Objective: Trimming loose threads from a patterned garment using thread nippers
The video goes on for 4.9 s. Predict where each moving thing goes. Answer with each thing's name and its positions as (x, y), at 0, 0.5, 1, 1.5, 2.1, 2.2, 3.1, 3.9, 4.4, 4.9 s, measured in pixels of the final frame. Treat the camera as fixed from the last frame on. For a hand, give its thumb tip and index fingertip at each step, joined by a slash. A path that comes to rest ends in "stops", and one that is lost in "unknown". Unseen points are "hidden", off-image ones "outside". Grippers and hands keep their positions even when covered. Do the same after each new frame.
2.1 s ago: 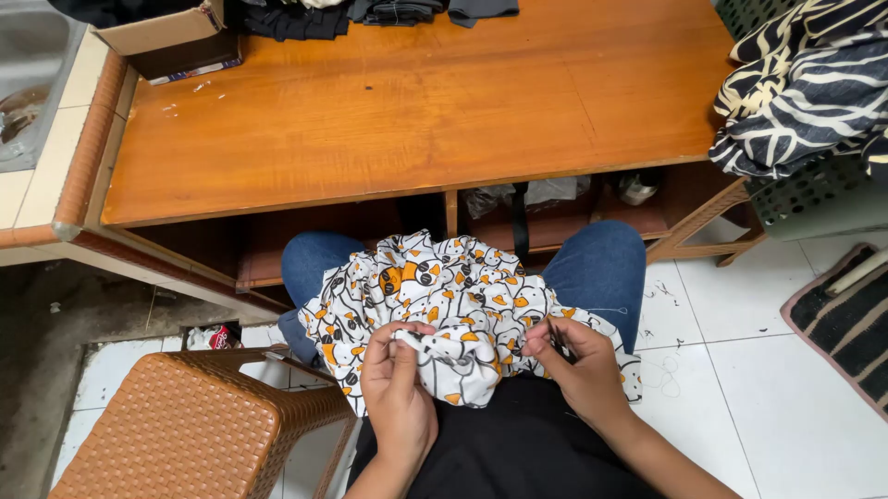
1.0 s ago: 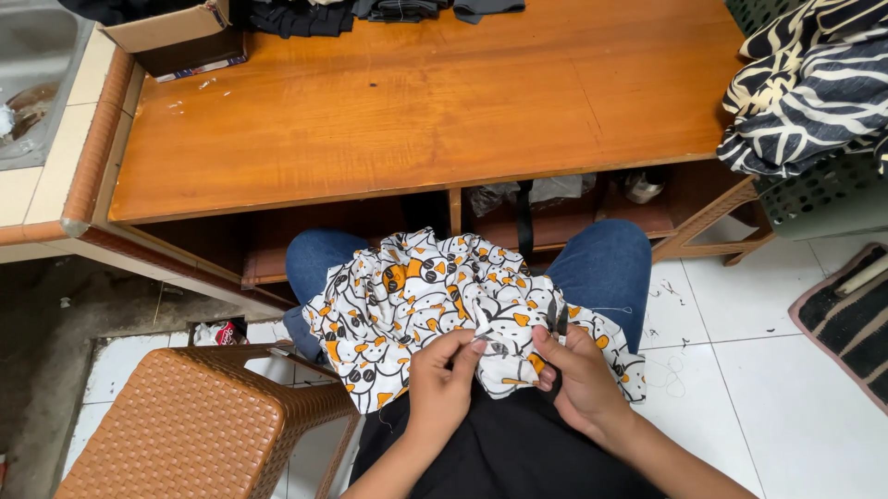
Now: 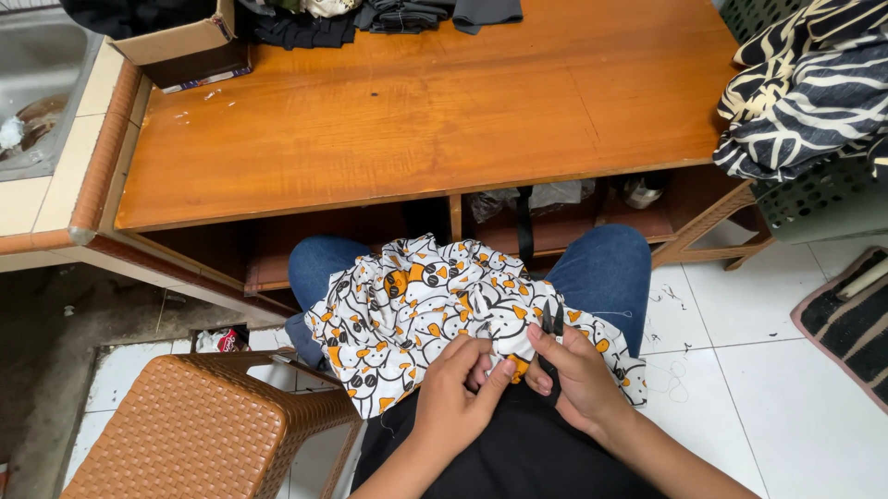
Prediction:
black thread nippers: (552, 326) (544, 329) (540, 386) (535, 395) (553, 373) (560, 377) (545, 355) (594, 365) (575, 346) (566, 344)
left hand: (510, 364)/(498, 360) (480, 350)/(480, 362) (491, 360)/(496, 356) (485, 345)/(470, 344) (485, 352)/(467, 331) (491, 358)/(471, 332) (499, 361)/(475, 341) (531, 387)/(549, 373) (516, 368)/(526, 361) (511, 373)/(519, 349)
right hand: (527, 328)/(526, 338) (517, 334)/(521, 322) (497, 379)/(511, 356) (508, 371)/(511, 371) (499, 398)/(523, 377) (517, 396)/(520, 362) (514, 361)/(508, 356) (563, 371)/(556, 369) (553, 349)/(545, 357) (531, 350)/(523, 346)

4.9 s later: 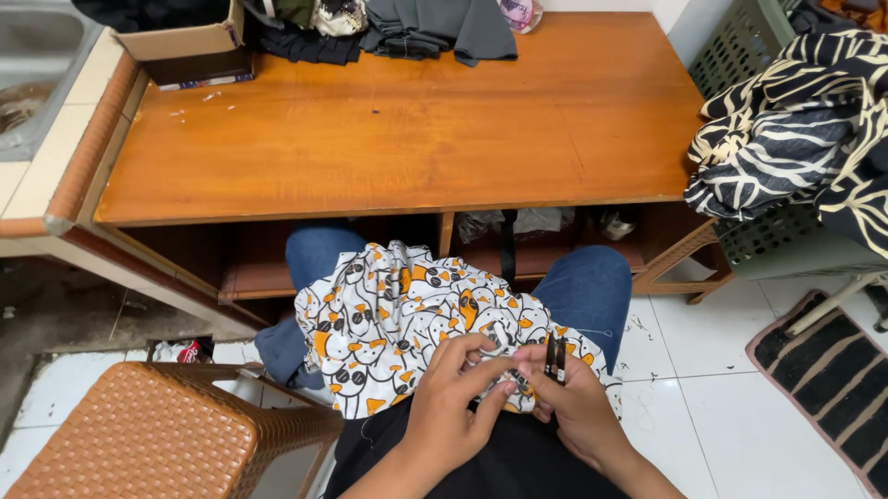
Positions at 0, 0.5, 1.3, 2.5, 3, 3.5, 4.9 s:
black thread nippers: (555, 360) (557, 381) (576, 368) (557, 376) (558, 370) (555, 362) (560, 410)
left hand: (509, 382)/(516, 359) (508, 401)/(512, 409) (457, 361)/(463, 362) (446, 358)/(445, 363) (525, 406)/(530, 394) (510, 388)/(519, 386) (505, 397)/(505, 401)
right hand: (522, 365)/(514, 361) (532, 378)/(522, 379) (546, 362)/(544, 359) (531, 385)/(520, 396) (525, 380)/(530, 394) (525, 370)/(517, 371) (521, 398)/(518, 406)

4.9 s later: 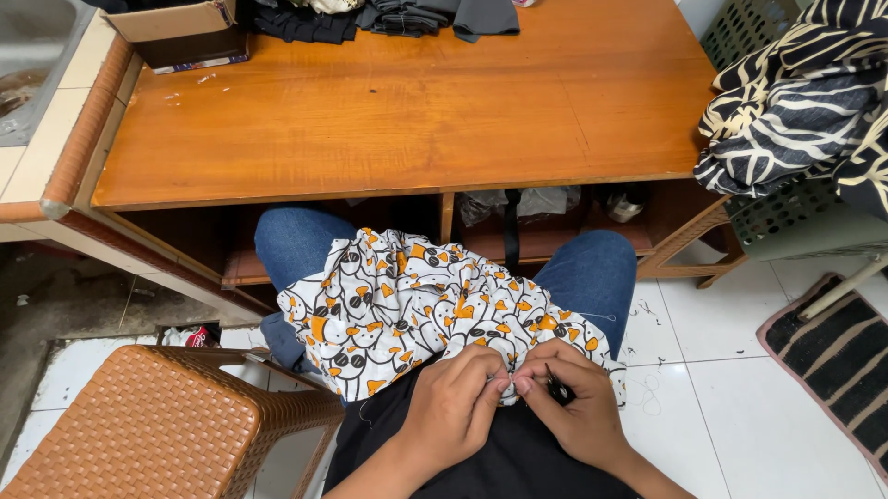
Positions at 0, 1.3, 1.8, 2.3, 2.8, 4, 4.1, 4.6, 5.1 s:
black thread nippers: (558, 390) (548, 366) (557, 349) (555, 357) (528, 368) (547, 375) (547, 370) (551, 374) (551, 377)
left hand: (500, 376)/(501, 380) (514, 389)/(524, 376) (515, 384)/(512, 402) (514, 382)/(519, 385) (495, 362)/(498, 362) (501, 370)/(492, 355) (503, 369)/(498, 360) (502, 368)/(494, 373) (503, 370)/(494, 366)
right hand: (519, 378)/(516, 385) (523, 368)/(521, 378) (535, 352)/(521, 362) (524, 358)/(522, 366) (524, 369)/(512, 368) (512, 367)/(510, 370) (517, 361)/(515, 373) (524, 359)/(519, 370) (525, 363)/(521, 371)

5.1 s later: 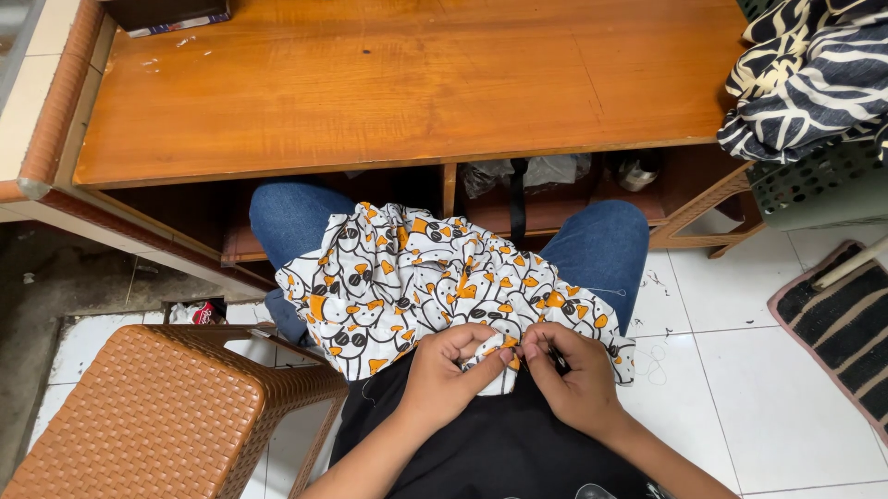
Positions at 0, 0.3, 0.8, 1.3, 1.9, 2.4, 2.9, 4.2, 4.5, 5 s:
black thread nippers: (558, 360) (554, 363) (553, 364) (554, 357) (558, 365) (557, 351) (564, 364) (569, 427) (570, 428) (568, 358)
left hand: (507, 353)/(497, 348) (507, 353)/(502, 356) (507, 354)/(498, 350) (491, 352)/(501, 348) (508, 356)/(501, 356) (512, 370)/(508, 341) (519, 369)/(503, 383) (519, 377)/(526, 377) (518, 371)/(521, 369) (516, 385)/(519, 377)
right hand: (531, 345)/(526, 354) (522, 351)/(518, 353) (519, 353)/(520, 355) (523, 348)/(524, 357) (527, 351)/(525, 357) (525, 352)/(522, 361) (525, 355)/(525, 367) (540, 391)/(527, 382) (535, 379)/(530, 382) (523, 372)/(530, 375)

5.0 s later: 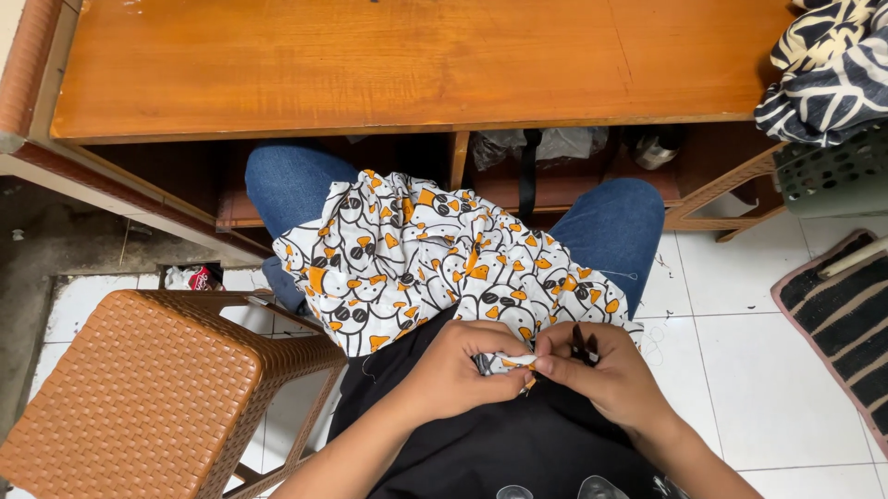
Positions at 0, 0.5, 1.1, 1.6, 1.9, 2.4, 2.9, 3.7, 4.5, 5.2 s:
white and orange duck-print garment: (444, 259) (447, 261) (449, 260) (446, 262) (446, 262) (446, 261) (447, 261) (447, 258) (420, 264) (425, 266)
black thread nippers: (584, 348) (537, 343) (533, 349) (533, 345) (536, 347) (531, 344) (532, 340) (573, 349) (572, 358) (590, 366)
left hand: (530, 376)/(534, 368) (524, 357)/(523, 359) (526, 365)/(532, 363) (525, 366)/(530, 364) (525, 364)/(527, 365) (527, 364)/(530, 367) (528, 363)/(528, 366) (501, 340)/(501, 332) (493, 348)/(489, 354) (446, 318)/(461, 297)
right hand: (536, 361)/(543, 364) (559, 339)/(544, 360) (546, 334)/(567, 369) (546, 332)/(568, 369) (550, 330)/(568, 367) (543, 332)/(563, 369) (541, 327)/(545, 365) (529, 351)/(533, 344) (529, 372)/(523, 344) (541, 352)/(538, 351)

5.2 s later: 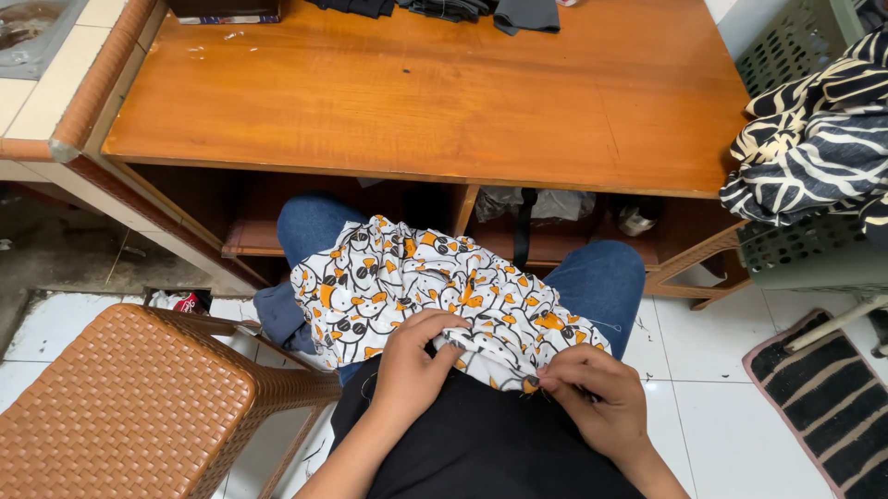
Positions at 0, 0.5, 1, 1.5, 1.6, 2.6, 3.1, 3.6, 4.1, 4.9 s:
black thread nippers: (588, 394) (579, 374) (572, 359) (564, 375) (558, 375) (531, 374) (523, 379) stops
left hand: (455, 346)/(470, 327) (487, 357)/(482, 327) (479, 330)/(506, 338) (504, 369)/(493, 359) (510, 368)/(500, 363) (498, 377)/(488, 360) (506, 383)/(497, 368) stops
right hand: (544, 378)/(541, 378) (539, 373)/(532, 378) (538, 369)/(539, 377) (533, 380)/(521, 371) (522, 386)/(515, 370) (543, 376)/(523, 377) (530, 376)/(519, 392) (528, 377)/(522, 396) (527, 376)/(518, 389) (526, 377)/(518, 384)

